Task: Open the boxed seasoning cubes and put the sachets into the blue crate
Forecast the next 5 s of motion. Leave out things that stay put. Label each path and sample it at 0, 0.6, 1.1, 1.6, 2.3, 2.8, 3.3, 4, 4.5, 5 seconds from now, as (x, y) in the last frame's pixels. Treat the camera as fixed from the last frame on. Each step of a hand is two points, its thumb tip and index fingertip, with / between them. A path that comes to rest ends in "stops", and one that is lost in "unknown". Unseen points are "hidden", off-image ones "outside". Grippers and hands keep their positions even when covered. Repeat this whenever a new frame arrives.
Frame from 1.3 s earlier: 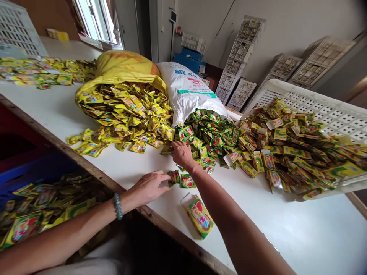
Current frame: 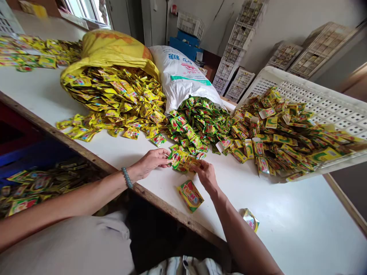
yellow-green printed carton: (190, 196) (190, 196) (190, 196) (190, 196) (190, 196) (190, 196) (182, 173) (182, 177) (177, 179) (174, 180)
bunch of green and yellow sachets: (186, 163) (181, 168) (199, 165) (200, 165) (200, 177) (189, 194) (204, 163) (197, 168) (193, 165) (189, 167)
left hand: (175, 160)/(170, 156) (183, 164)/(181, 167) (196, 166)/(194, 163) (191, 165)/(190, 164) (187, 175)/(182, 172) (179, 182)/(177, 181) (187, 174)/(185, 166) (189, 172)/(186, 170) (191, 177)/(192, 170) (188, 179)/(187, 172)
right hand: (191, 164)/(192, 165) (184, 167)/(183, 169) (202, 161)/(204, 166) unknown

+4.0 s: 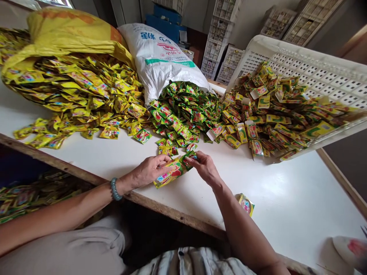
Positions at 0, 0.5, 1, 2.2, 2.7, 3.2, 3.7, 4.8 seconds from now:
yellow-green printed carton: (168, 174) (161, 177) (157, 179) (162, 170) (158, 166) (156, 172) (158, 174) hidden
yellow-green printed carton: (245, 204) (245, 204) (245, 204) (245, 204) (245, 204) (245, 204) (245, 204) (230, 218)
bunch of green and yellow sachets: (185, 161) (179, 159) (175, 162) hidden hidden hidden hidden hidden
left hand: (175, 168)/(174, 165) (178, 172)/(180, 164) (174, 175)/(175, 167) (173, 165)/(174, 152) (171, 161)/(164, 148) (171, 166)/(169, 159) (170, 163)/(170, 157) (81, 180)/(67, 182)
right hand: (186, 157)/(190, 164) (177, 160)/(182, 160) (177, 161)/(178, 161) (175, 161)/(176, 165) (173, 163)/(172, 160) (169, 167)/(165, 158) (174, 161)/(169, 160) (226, 207)/(226, 190)

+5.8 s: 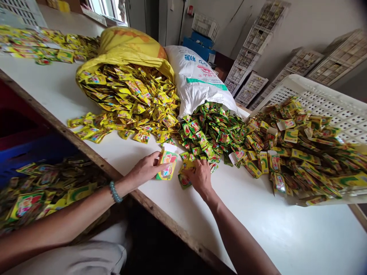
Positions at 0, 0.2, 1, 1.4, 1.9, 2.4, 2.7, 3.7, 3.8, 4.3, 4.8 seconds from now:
yellow-green printed carton: (167, 165) (166, 175) (180, 188) (175, 180) (176, 185) (177, 184) (178, 176) (173, 186) (175, 186) (177, 188) (170, 187)
small yellow sachet: (189, 163) (198, 165) (191, 175) hidden hidden hidden hidden hidden hidden hidden hidden
left hand: (171, 166)/(168, 160) (172, 174)/(169, 172) (185, 180)/(183, 176) (178, 173)/(175, 169) (183, 177)/(181, 172) (185, 175)/(182, 170) (183, 163)/(177, 156) (181, 175)/(176, 160) (182, 175)/(176, 162) (184, 178)/(182, 167) (181, 174)/(178, 165)
right hand: (186, 168)/(192, 164) (198, 164)/(200, 166) (197, 167)/(197, 169) unknown

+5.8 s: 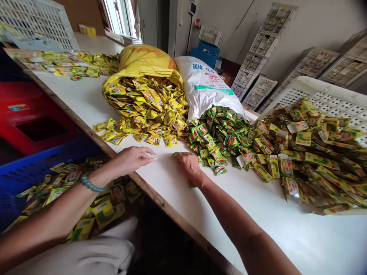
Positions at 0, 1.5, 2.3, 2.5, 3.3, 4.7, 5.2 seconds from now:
small green sachet: (177, 155) (185, 178) (158, 164) (157, 163) (198, 189) hidden hidden
bunch of yellow and green sachets: hidden hidden hidden (171, 140) (202, 182) (191, 173) (196, 172)
left hand: (157, 161)/(155, 156) (190, 175)/(185, 171) (160, 161)/(160, 157) (160, 161)/(159, 156) (205, 180)/(200, 183) (186, 164)/(183, 156) (195, 176)/(192, 173)
right hand: (178, 159)/(177, 160) (208, 177)/(205, 175) (173, 136)/(172, 138) (167, 150)/(165, 147) (199, 188)/(206, 182) (256, 155)/(256, 157) (242, 172)/(239, 171)

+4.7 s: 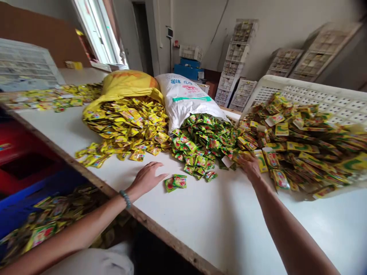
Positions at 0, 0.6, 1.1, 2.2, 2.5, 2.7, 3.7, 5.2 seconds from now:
yellow-green printed carton: (231, 160) (230, 165) hidden (167, 201) (166, 206) (168, 208) (165, 208) (165, 207)
bunch of yellow and green sachets: (175, 183) (180, 181) (179, 179) (197, 176) (193, 190) (190, 193) (181, 190) (178, 187)
left hand: (170, 174)/(167, 167) (178, 185)/(177, 183) (185, 200)/(187, 194) (173, 195)/(167, 187) (178, 202)/(174, 193) (180, 201)/(176, 193) (176, 201)/(178, 193) (176, 200)/(177, 193)
right hand: (238, 153)/(239, 155) (224, 173)/(223, 172) unknown

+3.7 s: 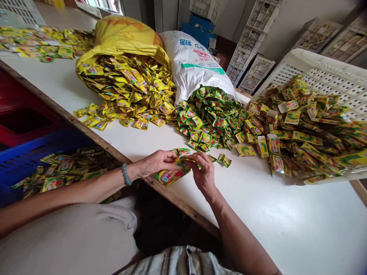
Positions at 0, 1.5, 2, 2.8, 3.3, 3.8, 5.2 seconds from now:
yellow-green printed carton: (171, 173) (170, 173) (169, 174) (167, 168) (173, 164) (171, 170) hidden
left hand: (182, 169)/(183, 163) (181, 168)/(181, 163) (182, 168)/(180, 164) (180, 163)/(177, 159) (177, 161)/(171, 144) (179, 166)/(177, 159) unknown
right hand: (189, 159)/(185, 159) (184, 161)/(180, 159) (180, 162)/(177, 149) (191, 152)/(190, 150) (185, 157)/(188, 153) (180, 160)/(179, 161) unknown

